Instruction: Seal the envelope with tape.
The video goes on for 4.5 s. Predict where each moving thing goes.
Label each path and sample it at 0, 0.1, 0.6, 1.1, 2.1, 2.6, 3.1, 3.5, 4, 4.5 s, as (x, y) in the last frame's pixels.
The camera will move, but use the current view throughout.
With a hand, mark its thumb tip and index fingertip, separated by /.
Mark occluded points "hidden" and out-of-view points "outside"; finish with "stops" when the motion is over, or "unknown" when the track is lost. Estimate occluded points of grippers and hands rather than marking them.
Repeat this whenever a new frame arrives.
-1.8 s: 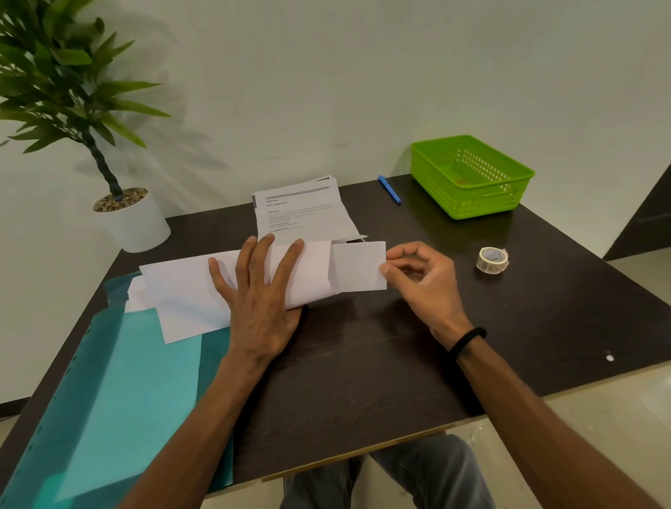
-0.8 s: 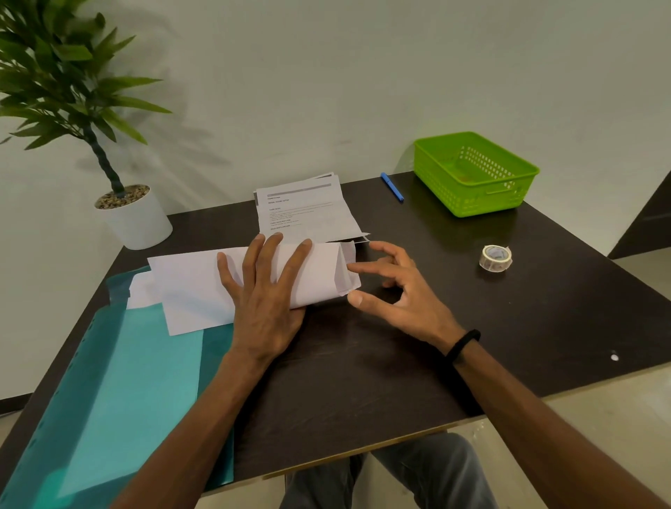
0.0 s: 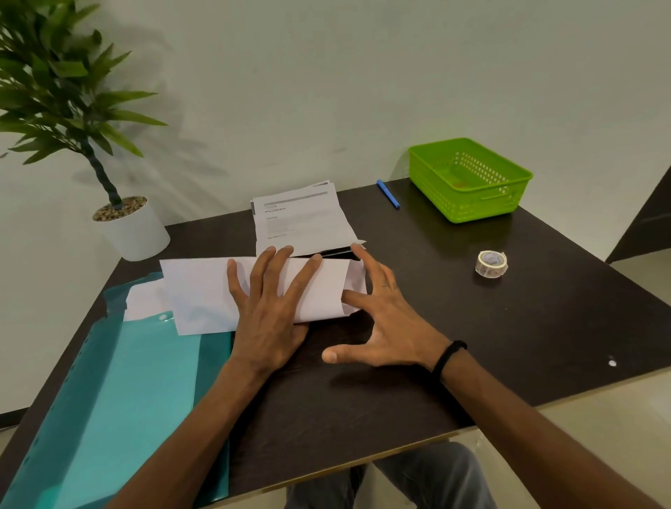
white envelope: (252, 292) (251, 290) (248, 272) (340, 361) (382, 371) (378, 373) (380, 375) (375, 374) (382, 362) (381, 375)
left hand: (313, 318)/(307, 254) (317, 317)/(308, 254) (340, 279)/(328, 210) (388, 299)/(340, 245) (322, 271)/(315, 266) (316, 277)/(330, 274) (330, 275)/(333, 274) (331, 277)/(323, 262) (316, 272)/(319, 262) (326, 275)/(327, 268)
right hand: (325, 352)/(328, 304) (328, 338)/(329, 281) (373, 265)/(394, 240) (381, 273)/(403, 246) (362, 271)/(363, 260) (372, 270)/(364, 268) (368, 269)/(361, 277) (352, 278)/(363, 255) (379, 259)/(378, 245) (369, 259)/(369, 251)

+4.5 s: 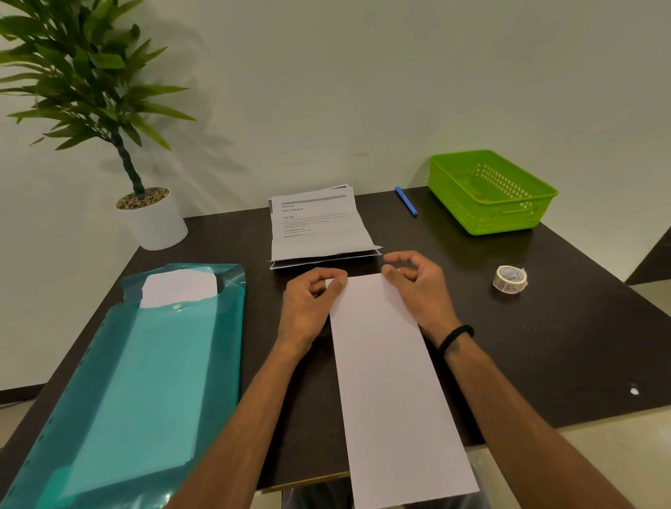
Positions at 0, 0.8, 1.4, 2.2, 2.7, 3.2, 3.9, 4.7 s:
white envelope: (391, 383) (387, 382) (385, 369) (382, 338) (364, 328) (370, 332) (371, 340) (371, 340)
roll of patterned tape: (510, 279) (510, 279) (510, 279) (510, 279) (510, 279) (510, 279) (498, 271) (354, 298)
left hand: (342, 278)/(343, 271) (336, 273)/(342, 267) (335, 274)/(333, 259) (315, 255)/(311, 231) (263, 278)/(289, 272) (360, 337)/(355, 305) (372, 330)/(362, 299) (343, 284)/(358, 281)
right hand: (386, 265)/(386, 257) (387, 267)/(382, 257) (394, 268)/(387, 255) (394, 304)/(396, 271) (394, 324)/(381, 321) (386, 343)/(386, 327) (484, 276)/(525, 245) (369, 310)/(378, 277)

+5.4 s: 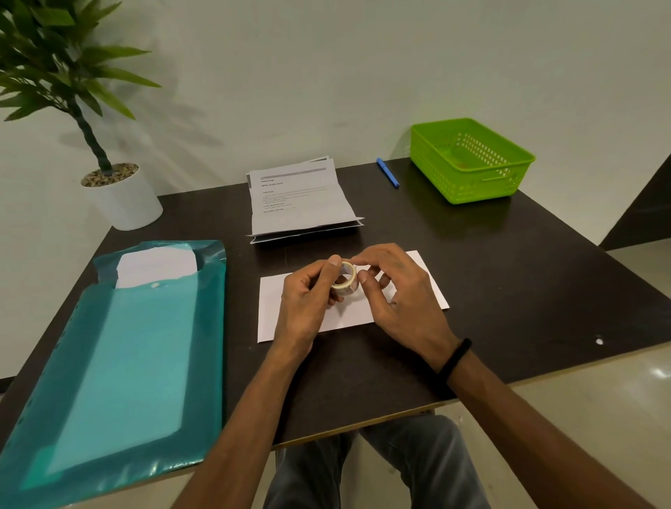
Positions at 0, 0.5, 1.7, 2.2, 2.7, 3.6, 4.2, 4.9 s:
white envelope: (351, 310) (351, 310) (351, 310) (305, 299) (313, 303) (308, 320) stops
roll of patterned tape: (344, 278) (340, 276) (401, 249) (432, 231) stops
small orange stamp-like piece of tape: hidden (356, 273) (451, 220) (480, 205) (449, 229) (394, 266) stops
left hand: (333, 259)/(346, 264) (328, 257)/(343, 262) (392, 235)/(378, 228) (386, 277)/(359, 255) (366, 308)/(364, 299) (384, 261)/(385, 247) (384, 267)/(388, 250) (397, 270)/(398, 259)
right hand: (362, 274)/(355, 259) (362, 277)/(361, 273) (410, 246)/(452, 221) (439, 223)/(480, 206) (447, 242)/(454, 229) (401, 258)/(401, 264) (404, 255)/(405, 264) (402, 262)/(415, 254)

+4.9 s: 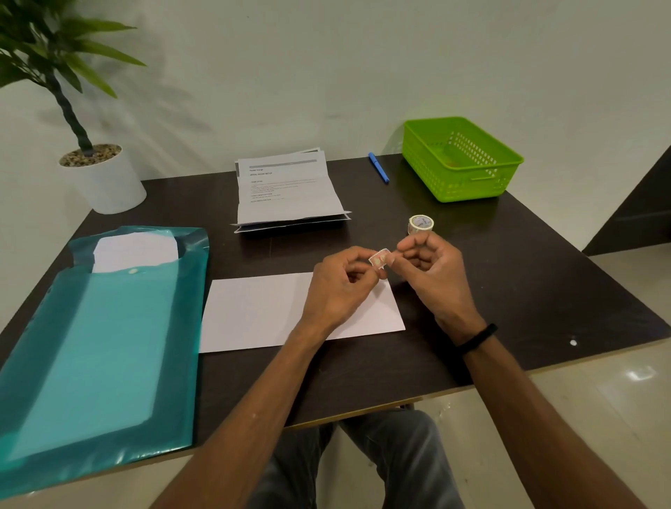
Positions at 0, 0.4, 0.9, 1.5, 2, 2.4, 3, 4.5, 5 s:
small orange stamp-like piece of tape: (381, 259) (384, 258) (387, 262) (382, 259) (379, 268) (377, 274) (375, 274) (378, 278) (380, 278)
left hand: (380, 264)/(382, 254) (387, 257)/(385, 257) (383, 267)/(379, 261) (377, 260)/(372, 243) (345, 246)/(348, 243) (344, 249)/(350, 245) (341, 250)/(346, 244) (349, 251)/(350, 244) (356, 253)/(358, 247)
right hand: (386, 256)/(399, 250) (390, 254)/(398, 248) (388, 255)/(399, 248) (382, 257)/(392, 251) (384, 261)/(385, 257) (378, 262)/(382, 261) (374, 266)/(375, 262) (373, 267)/(383, 274) (377, 277)/(395, 279)

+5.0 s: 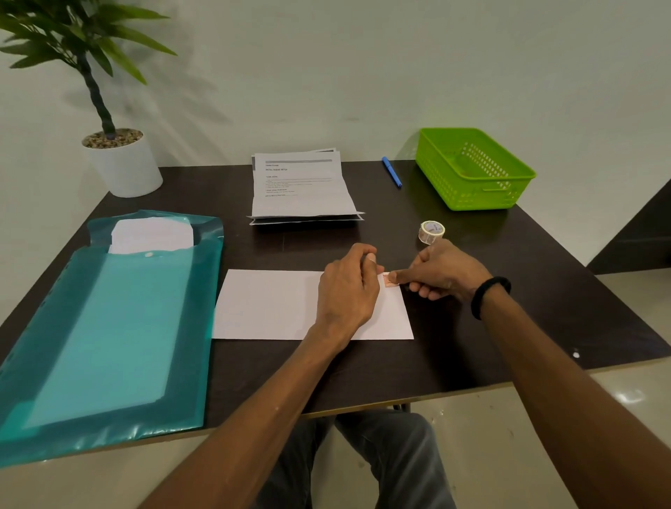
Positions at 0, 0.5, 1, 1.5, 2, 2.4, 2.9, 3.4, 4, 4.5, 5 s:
white envelope: (304, 304) (304, 304) (304, 304) (304, 304) (304, 304) (304, 304) (314, 306) (317, 299) (357, 220) (387, 183) (485, 145)
small orange stamp-like piece of tape: (390, 279) (390, 280) (390, 280) (390, 280) (390, 280) (390, 280) (392, 282) (397, 259) (375, 122) (341, 109) (443, 90)
left hand: (369, 253)/(371, 248) (371, 255)/(371, 251) (372, 255)/(371, 252) (372, 254)/(371, 252) (373, 252)/(373, 255) (374, 249)/(375, 249) (289, 326)/(303, 262) (305, 271)/(290, 270) (317, 215)/(320, 218) (361, 210)/(356, 200) (477, 195)/(450, 172)
right hand: (387, 278)/(405, 282) (394, 282)/(416, 291) (380, 285)/(412, 293) (385, 289)/(410, 292) (386, 263)/(413, 291) (389, 308)/(410, 295) (387, 317)/(405, 304) (399, 306)/(415, 290) (391, 287)/(398, 283) (435, 240)/(436, 234) (525, 193)/(527, 189)

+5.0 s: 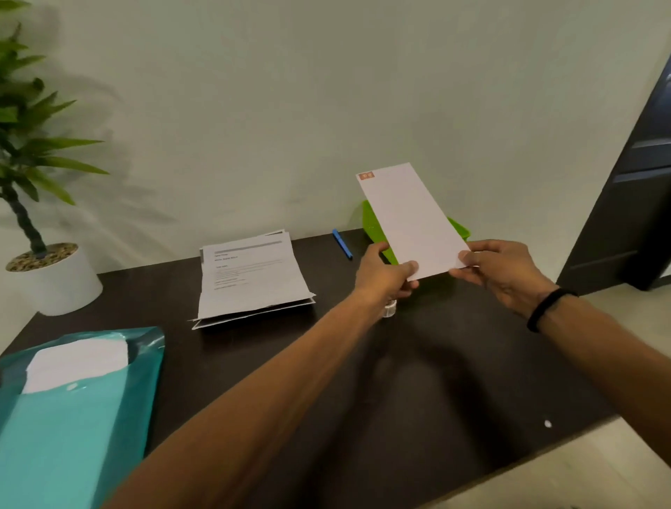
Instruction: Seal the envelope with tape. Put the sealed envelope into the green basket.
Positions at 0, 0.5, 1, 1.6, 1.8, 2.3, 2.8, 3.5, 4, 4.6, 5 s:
white envelope: (412, 220) (428, 225) (426, 235) stops
small orange stamp-like piece of tape: (366, 175) (387, 205) hidden hidden hidden hidden hidden hidden hidden hidden hidden
printed sheet of paper: (252, 275) (252, 275) (252, 275) (252, 275) (252, 275) (252, 275) (248, 285) (248, 290) (244, 288) (219, 280) (213, 274)
left hand: (415, 267)/(389, 246) (430, 247)/(404, 230) (420, 240)/(399, 229) (365, 245)/(350, 240) (301, 252)/(291, 245) (226, 287)/(203, 276) (229, 299)/(195, 276) (210, 293)/(183, 284) (202, 297)/(190, 287) (169, 289)/(159, 275) (157, 286)/(154, 276)
right hand: (459, 258)/(461, 253) (473, 245)/(471, 242) (460, 237)/(463, 237) (469, 214)/(481, 221) (439, 222)/(443, 225) (302, 280)/(321, 282) (297, 298)/(307, 284) (300, 295)/(310, 286) (303, 292)/(312, 287) (265, 308)/(293, 282) (265, 317)/(287, 300)

